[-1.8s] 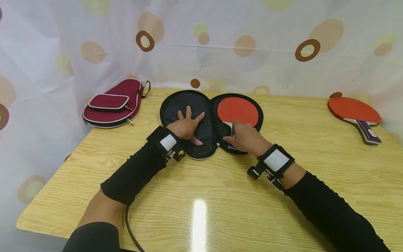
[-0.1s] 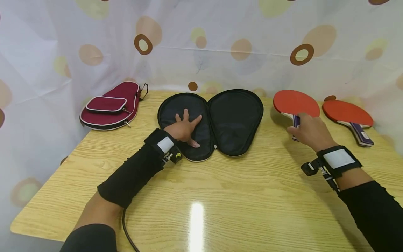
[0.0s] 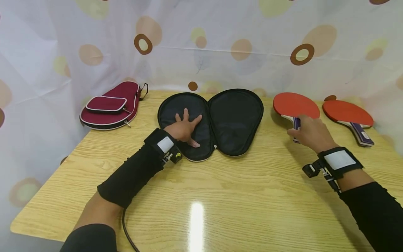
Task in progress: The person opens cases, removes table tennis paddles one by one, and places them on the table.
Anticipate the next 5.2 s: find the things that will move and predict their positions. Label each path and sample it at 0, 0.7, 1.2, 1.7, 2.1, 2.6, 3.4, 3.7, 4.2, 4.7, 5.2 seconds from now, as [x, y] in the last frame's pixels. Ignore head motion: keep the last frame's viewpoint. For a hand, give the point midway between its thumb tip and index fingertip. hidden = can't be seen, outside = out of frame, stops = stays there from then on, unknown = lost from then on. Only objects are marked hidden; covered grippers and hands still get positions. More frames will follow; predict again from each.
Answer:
red table tennis paddle: [296, 109] [286, 115] [286, 117] [286, 117] [288, 116] [299, 114] [304, 112] stops
right hand: [294, 129] [288, 133] [289, 134] [290, 136] [295, 137] [304, 132] [311, 129] [312, 130] [311, 130] [300, 120] [253, 139]

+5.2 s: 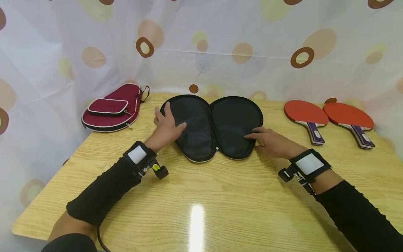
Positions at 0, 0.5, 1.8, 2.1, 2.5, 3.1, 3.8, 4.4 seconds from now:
black paddle case: [212, 127] [222, 124] [237, 126] [236, 127] [239, 129] [244, 131] [247, 132] [244, 132]
left hand: [182, 114] [201, 108] [245, 151] [243, 152] [238, 153] [227, 151] [218, 141] [213, 124]
right hand: [253, 141] [251, 144] [253, 149] [251, 139] [253, 144] [247, 149] [239, 151] [235, 150]

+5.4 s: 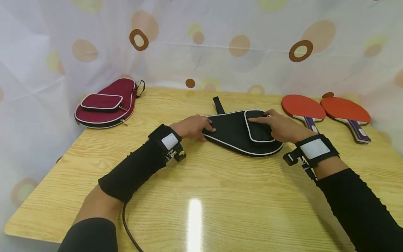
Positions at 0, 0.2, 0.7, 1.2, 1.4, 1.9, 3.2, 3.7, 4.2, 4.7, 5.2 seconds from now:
black paddle case: [242, 132] [242, 132] [241, 133] [238, 134] [237, 134] [235, 136] [231, 134] stops
left hand: [215, 135] [215, 135] [214, 132] [216, 133] [220, 139] [229, 144] [231, 143] [227, 142] [225, 141] [230, 144] unknown
right hand: [263, 124] [261, 126] [257, 131] [256, 134] [255, 134] [249, 138] [238, 142] [234, 142] [234, 141] [237, 144] [240, 148]

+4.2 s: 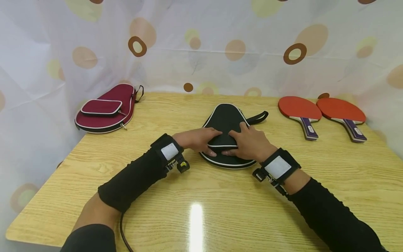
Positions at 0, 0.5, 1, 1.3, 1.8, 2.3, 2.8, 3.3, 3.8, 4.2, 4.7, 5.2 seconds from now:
black paddle case: [227, 136] [226, 136] [226, 136] [225, 131] [225, 126] [223, 120] [223, 116] [223, 117] [222, 116] [218, 116] [206, 116] hidden
right hand: [231, 143] [235, 145] [238, 149] [237, 144] [235, 137] [232, 130] [232, 127] [233, 126] [247, 127] stops

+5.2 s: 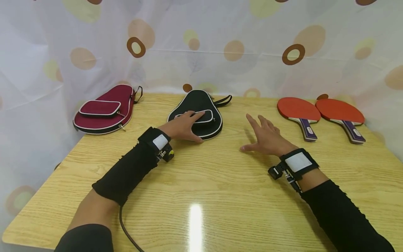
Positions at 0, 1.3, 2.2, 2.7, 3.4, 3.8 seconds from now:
black paddle case: hidden [177, 114] [163, 114] [158, 114] stops

